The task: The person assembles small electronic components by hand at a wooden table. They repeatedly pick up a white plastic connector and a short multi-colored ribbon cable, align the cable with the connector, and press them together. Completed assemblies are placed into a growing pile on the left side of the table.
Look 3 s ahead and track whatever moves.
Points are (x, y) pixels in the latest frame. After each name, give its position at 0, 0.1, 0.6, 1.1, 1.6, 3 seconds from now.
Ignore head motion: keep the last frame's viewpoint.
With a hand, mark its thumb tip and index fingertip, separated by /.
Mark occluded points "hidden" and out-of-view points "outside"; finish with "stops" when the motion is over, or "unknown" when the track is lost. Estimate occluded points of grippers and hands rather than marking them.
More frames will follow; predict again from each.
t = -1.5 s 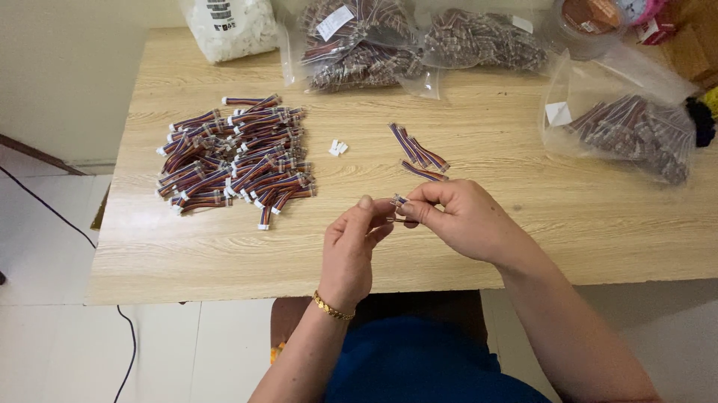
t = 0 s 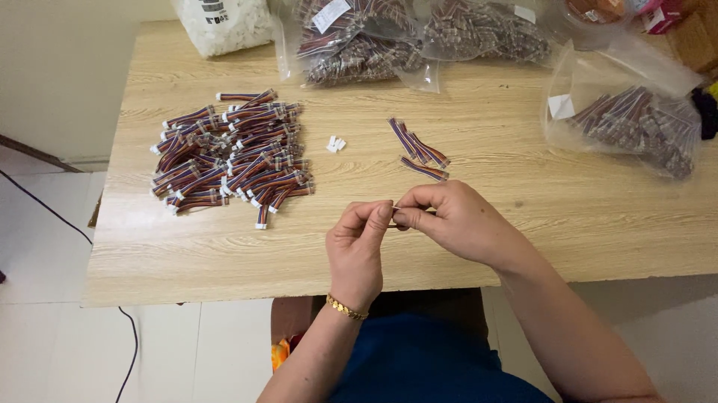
short multi-colored ribbon cable: (401, 217) (399, 216) (382, 192) (380, 166) (386, 182) (388, 226)
small white plastic connector: (331, 148) (331, 148) (331, 148) (345, 166) (359, 184) (377, 219)
left hand: (386, 206)/(388, 203) (385, 206)/(387, 203) (347, 165)/(334, 153) (335, 158)/(333, 160) (360, 190)/(359, 179) (372, 223)/(375, 220)
right hand: (396, 216)/(395, 223) (395, 215)/(394, 224) (384, 190)/(383, 196) (376, 163)/(377, 171) (386, 176)/(384, 183) (389, 224)/(386, 233)

